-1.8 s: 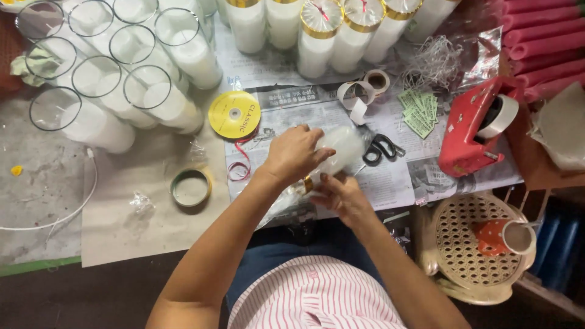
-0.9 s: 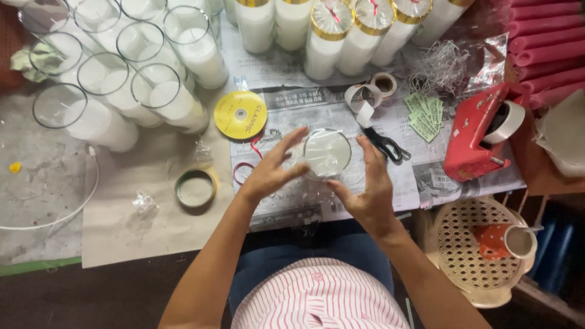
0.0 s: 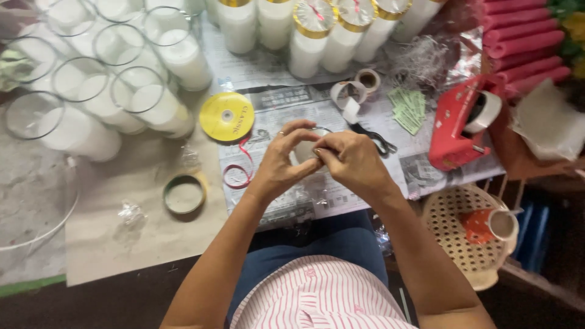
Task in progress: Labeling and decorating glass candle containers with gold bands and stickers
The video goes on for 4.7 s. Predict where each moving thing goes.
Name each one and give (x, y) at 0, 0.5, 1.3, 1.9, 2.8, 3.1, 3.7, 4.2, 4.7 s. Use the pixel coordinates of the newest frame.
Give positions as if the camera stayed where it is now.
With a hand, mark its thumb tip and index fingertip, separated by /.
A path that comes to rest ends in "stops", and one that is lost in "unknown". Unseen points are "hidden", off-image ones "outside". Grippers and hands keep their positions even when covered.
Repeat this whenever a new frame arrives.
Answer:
left hand: (321, 162)/(320, 138) (323, 160)/(319, 145) (323, 155)/(316, 144) (320, 148)/(318, 143) (315, 149)/(314, 145) (318, 150)/(317, 147) (319, 149)/(317, 146) (300, 146)/(302, 135) (302, 181)/(300, 175)
right hand: (318, 152)/(315, 151) (485, 140)/(482, 143) (440, 164)/(442, 167) (331, 161)/(333, 154) (425, 118)/(423, 116) (480, 138)/(481, 142) (455, 162)/(455, 167) (342, 153)/(334, 154) (315, 159)/(317, 118)

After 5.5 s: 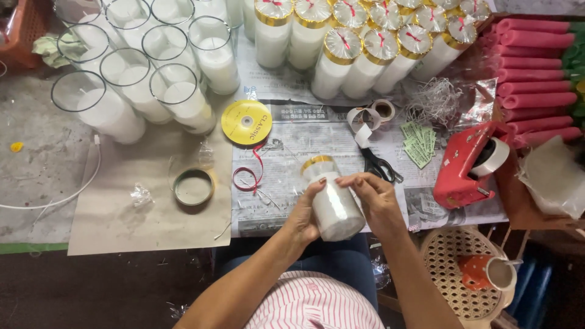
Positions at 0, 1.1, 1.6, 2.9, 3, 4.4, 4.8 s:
plastic-wrapped glass candle with gold band: (333, 199) (330, 167) (329, 169) (322, 166) stops
left hand: (324, 179)/(334, 181) (334, 181)/(326, 134) (342, 155)/(333, 155) (243, 200)/(244, 196) (246, 199)/(246, 196) (256, 236)/(255, 233) (254, 218)/(253, 212)
right hand: (353, 177)/(344, 177) (388, 132)/(387, 135) (304, 168)/(318, 151) (383, 172)/(380, 166) (393, 171)/(389, 166) (423, 100)/(424, 98) (503, 35)/(501, 34)

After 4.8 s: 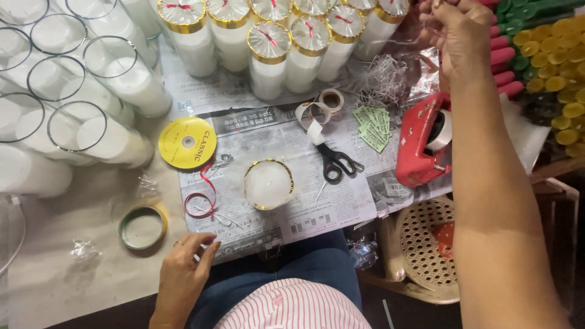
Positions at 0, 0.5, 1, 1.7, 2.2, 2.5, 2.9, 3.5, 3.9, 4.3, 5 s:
plastic-wrapped glass candle with gold band: (269, 184) (269, 184) (267, 190) (264, 199) (265, 199) (267, 195) (272, 190) (270, 193) (272, 188) stops
thin white string: (411, 40) (311, 164) (313, 206) (302, 155) (285, 118) (279, 122) (283, 168) (277, 172) (289, 163) (281, 158) (293, 177)
left hand: (217, 245)/(215, 240) (301, 189)/(291, 161) (310, 167)/(308, 168) (280, 188)/(273, 165) (285, 162)/(287, 160) (291, 199)/(282, 153) (287, 179)/(282, 177) (286, 176)/(282, 178) (282, 176)/(277, 183) (278, 178)/(272, 187) (275, 172)/(274, 181)
right hand: (431, 6)/(429, 5) (322, 167)/(315, 160) (335, 224)/(326, 246) (273, 197)/(270, 160) (272, 177)/(276, 179) (258, 179)/(257, 171) (282, 171)/(280, 170) (274, 175)/(297, 191) (302, 160)/(296, 162) (283, 158)/(283, 156) (295, 177)/(294, 181)

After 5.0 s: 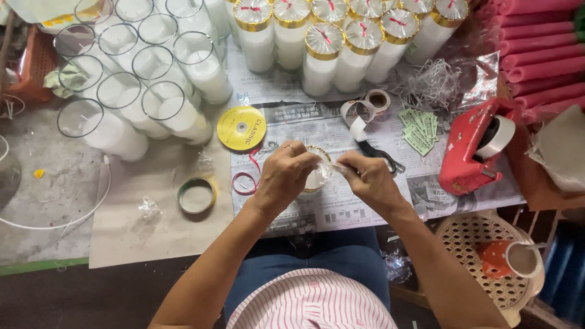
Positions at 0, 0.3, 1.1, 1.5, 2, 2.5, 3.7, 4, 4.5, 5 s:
plastic-wrapped glass candle with gold band: (313, 172) (329, 175) (334, 230) (308, 185) (307, 178) (325, 179) (314, 178) stops
thin white string: (333, 165) (333, 185) (330, 194) (320, 171) (317, 165) (337, 192) (330, 171) (330, 169) (339, 169) (330, 166)
left hand: (317, 158)/(315, 167) (337, 162)/(332, 171) (342, 224)/(339, 232) (310, 176)/(312, 184) (301, 168)/(310, 171) (328, 166)/(329, 174) (307, 166)/(316, 169) stops
right hand: (335, 166)/(334, 170) (329, 200)/(327, 205) (334, 195)/(325, 189) (325, 166)/(326, 173) (333, 149)/(329, 160) (345, 204)/(343, 205) (344, 178)/(337, 174) (349, 170)/(345, 169) (342, 175)/(340, 160) (351, 159)/(339, 163)

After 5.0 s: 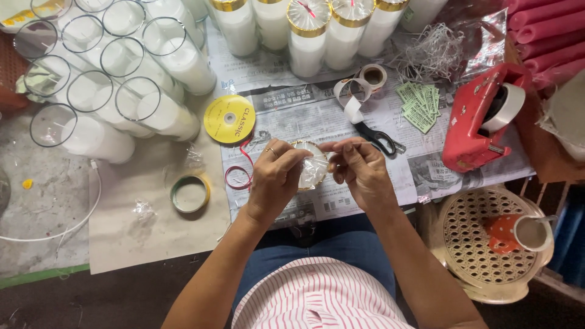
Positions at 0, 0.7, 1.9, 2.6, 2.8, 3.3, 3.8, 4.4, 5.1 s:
plastic-wrapped glass candle with gold band: (309, 166) (325, 163) (314, 165) (311, 163) (312, 162) (320, 162) (471, 273) (314, 177) (312, 164)
thin white string: (324, 154) (332, 177) (325, 170) (323, 153) (323, 151) (334, 157) (332, 160) (328, 165) (314, 165)
left hand: (300, 153)/(311, 156) (322, 152)/(328, 160) (310, 154)/(314, 160) (303, 148)/(311, 153) (303, 148)/(312, 152) (317, 147)/(322, 154) (438, 287)/(496, 292) (315, 169)/(318, 180) (301, 151)/(301, 153)
right hand: (346, 144)/(334, 149) (332, 194)/(330, 188) (317, 206)/(329, 194) (348, 168)/(341, 177) (350, 145)/(343, 153) (344, 190)/(343, 188) (372, 190)/(373, 192) (354, 162)/(351, 175) (341, 177)/(335, 186)

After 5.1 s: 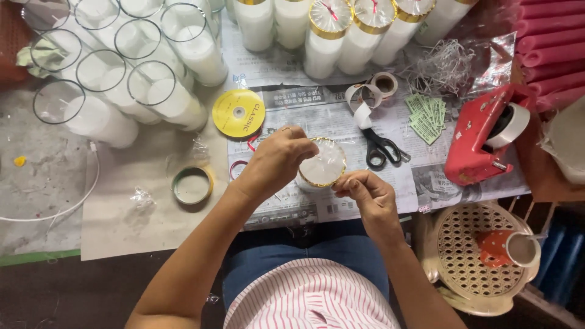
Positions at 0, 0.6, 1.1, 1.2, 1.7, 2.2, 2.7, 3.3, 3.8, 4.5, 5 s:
thin white string: (325, 166) (329, 168) (327, 169) (328, 168) (332, 172) (309, 158) (313, 152) (312, 150) (317, 154) (318, 156) (323, 168)
left hand: (313, 151)/(313, 153) (318, 156)/(314, 155) (324, 145)/(316, 143) (323, 142)/(316, 140) (310, 134)/(310, 136) (300, 151)/(303, 159) (304, 153)/(308, 150) (300, 151)/(303, 149) (295, 160)/(297, 165) (293, 146)/(295, 155) (313, 183)/(314, 191)
right hand: (352, 179)/(345, 188) (342, 187)/(336, 194) (336, 194)/(331, 200) (336, 197)/(331, 204) (342, 203)/(338, 209) (287, 187)/(282, 191) (301, 129)/(306, 137) (302, 126)/(304, 126) (328, 128)/(334, 130) (333, 114)/(336, 126) (323, 110)/(323, 121)

